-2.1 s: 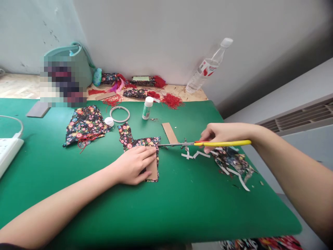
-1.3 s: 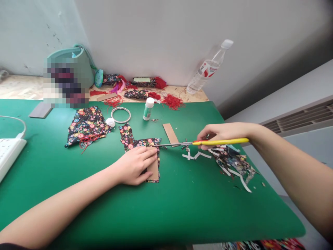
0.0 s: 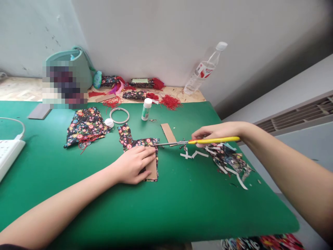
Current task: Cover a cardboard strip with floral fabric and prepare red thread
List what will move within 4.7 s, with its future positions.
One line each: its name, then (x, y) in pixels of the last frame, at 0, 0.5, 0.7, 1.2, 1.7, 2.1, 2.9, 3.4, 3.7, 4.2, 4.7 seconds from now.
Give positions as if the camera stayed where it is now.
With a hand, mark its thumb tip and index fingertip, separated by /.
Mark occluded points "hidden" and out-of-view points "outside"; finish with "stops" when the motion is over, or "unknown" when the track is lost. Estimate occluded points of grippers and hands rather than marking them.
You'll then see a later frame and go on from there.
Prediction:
scissors with red and yellow handles: (195, 142) (195, 145) (196, 146) (195, 146) (193, 147) (193, 149) (191, 149) (188, 149) stops
right hand: (197, 149)/(204, 147) (195, 149)/(198, 149) (195, 150)/(198, 151) (196, 153)/(205, 149) (191, 152)/(198, 151) (192, 154)/(203, 152) (186, 154)/(200, 153) (185, 156)/(195, 153) (184, 155)/(194, 153) (183, 156)/(192, 152) (184, 156)/(195, 155)

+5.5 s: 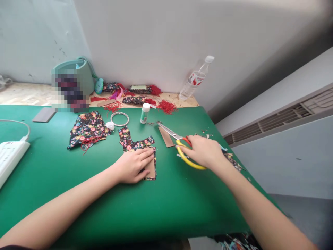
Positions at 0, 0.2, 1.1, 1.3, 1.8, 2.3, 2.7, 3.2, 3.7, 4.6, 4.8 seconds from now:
scissors with red and yellow handles: (181, 142) (174, 147) (178, 148) stops
notched floral fabric piece: (134, 146) (133, 146) (133, 146) (132, 146) (138, 168) (138, 162) (138, 162) (140, 164) (139, 164) (131, 165) (130, 165)
brown cardboard strip: (151, 167) (151, 167) (151, 166) (150, 166) (150, 158) (148, 156) (148, 155) (146, 154) (143, 153) (142, 152) (140, 150)
left hand: (149, 171)/(154, 157) (149, 171)/(154, 156) (149, 171)/(154, 156) (149, 170)/(154, 156) (141, 156)/(149, 152) (136, 157)/(140, 147) (133, 165)/(136, 152) (138, 171)/(134, 155) (148, 186)/(137, 165) (167, 202)/(157, 169) (166, 197)/(157, 165)
right hand: (179, 144)/(189, 146) (173, 152)/(183, 153) (145, 132)/(147, 131) (154, 147)/(154, 149) (144, 176)/(144, 161) (144, 174)/(144, 162) (149, 173)/(145, 163) (153, 168)/(147, 163) (157, 165)/(145, 159) (154, 161)/(145, 154) (153, 159)/(144, 154)

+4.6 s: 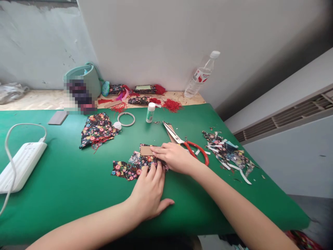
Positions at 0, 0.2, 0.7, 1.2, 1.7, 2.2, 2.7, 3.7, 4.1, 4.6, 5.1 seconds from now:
notched floral fabric piece: (138, 163) (137, 163) (137, 158) (145, 163) (145, 164) (144, 164) (145, 163) (150, 164) (148, 165) (145, 165) (143, 167)
brown cardboard strip: (148, 151) (147, 149) (148, 148) (147, 148) (147, 148) (147, 148) (147, 147) (154, 147) (156, 148) (155, 148) (153, 150)
left hand: (176, 199)/(165, 166) (174, 193)/(164, 163) (164, 186)/(158, 160) (146, 181)/(141, 162) (137, 162)/(136, 159) (135, 156)/(135, 158) (137, 164)/(138, 166) (148, 159)/(151, 153) (150, 151)/(150, 153) (148, 149)/(152, 146) (148, 153)/(150, 141)
right hand: (161, 159)/(151, 152) (160, 157)/(151, 152) (160, 157)/(150, 150) (161, 156)/(150, 151) (161, 156)/(150, 151) (161, 155)/(150, 151) (161, 155)/(150, 151) (168, 144)/(160, 142) (167, 144)/(166, 146) stops

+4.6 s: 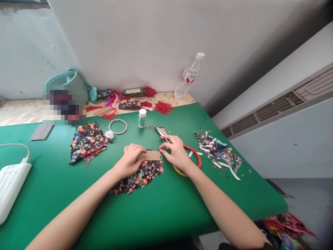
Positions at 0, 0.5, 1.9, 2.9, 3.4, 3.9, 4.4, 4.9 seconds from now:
scissors with red and yellow handles: (185, 148) (185, 148) (185, 148) (185, 148) (175, 149) (177, 148) (180, 148) (184, 150)
notched floral fabric piece: (142, 174) (139, 177) (140, 174) (146, 172) (149, 171) (151, 167) (153, 167) (131, 171)
left hand: (143, 158)/(146, 154) (143, 161)/(144, 148) (140, 175)/(144, 154) (147, 187)/(150, 160) (152, 188)/(151, 164) (158, 199)/(159, 165) (162, 201)/(158, 165) (168, 201)/(161, 164)
right hand: (161, 149)/(160, 150) (160, 149)/(160, 150) (154, 158)/(153, 153) (153, 156)/(153, 151) (184, 160)/(183, 153) (184, 155)/(186, 150) (185, 153)/(187, 149) (182, 154)/(191, 153)

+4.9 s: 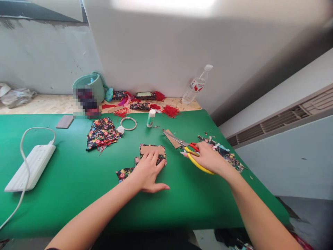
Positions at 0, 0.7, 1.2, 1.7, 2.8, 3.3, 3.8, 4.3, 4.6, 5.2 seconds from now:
scissors with red and yellow handles: (188, 149) (184, 157) (186, 163) (196, 161) (207, 155) (205, 154) (206, 154) (204, 154) stops
notched floral fabric piece: (139, 160) (148, 164) stops
left hand: (170, 191)/(165, 160) (157, 138)/(152, 133) (148, 133)/(145, 132) (138, 136)/(141, 133) (182, 185)/(169, 164) stops
right hand: (186, 153)/(195, 153) (187, 151)/(188, 172) (188, 154)/(191, 176) (194, 159)/(198, 173) (206, 161)/(218, 163) (206, 162)/(214, 163) (207, 162)/(215, 162) (206, 161)/(211, 162) (205, 160)/(207, 161) (206, 161)/(206, 162)

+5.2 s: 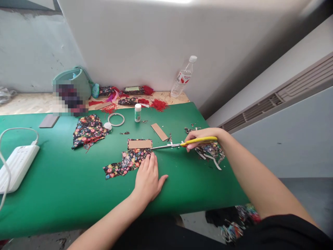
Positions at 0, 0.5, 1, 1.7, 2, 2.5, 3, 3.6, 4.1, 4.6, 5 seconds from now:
scissors with red and yellow handles: (185, 144) (184, 143) (184, 142) (182, 143) (181, 143) (179, 143) (178, 143) (177, 142) (175, 143) (174, 141) (173, 142)
notched floral fabric piece: (132, 159) (143, 156) (143, 155) (143, 154) (143, 154) (143, 154) (141, 160) stops
left hand: (166, 173)/(157, 156) (152, 166)/(153, 151) (151, 175)/(152, 153) unknown
right hand: (188, 150)/(190, 152) (187, 149)/(189, 150) (188, 150)/(188, 150) (184, 147)/(188, 150) (182, 147)/(187, 149) (181, 147)/(186, 149) (179, 148)/(186, 149) (177, 147)/(183, 149) (177, 147)/(182, 150) (176, 147)/(180, 148) (173, 148)/(178, 149)

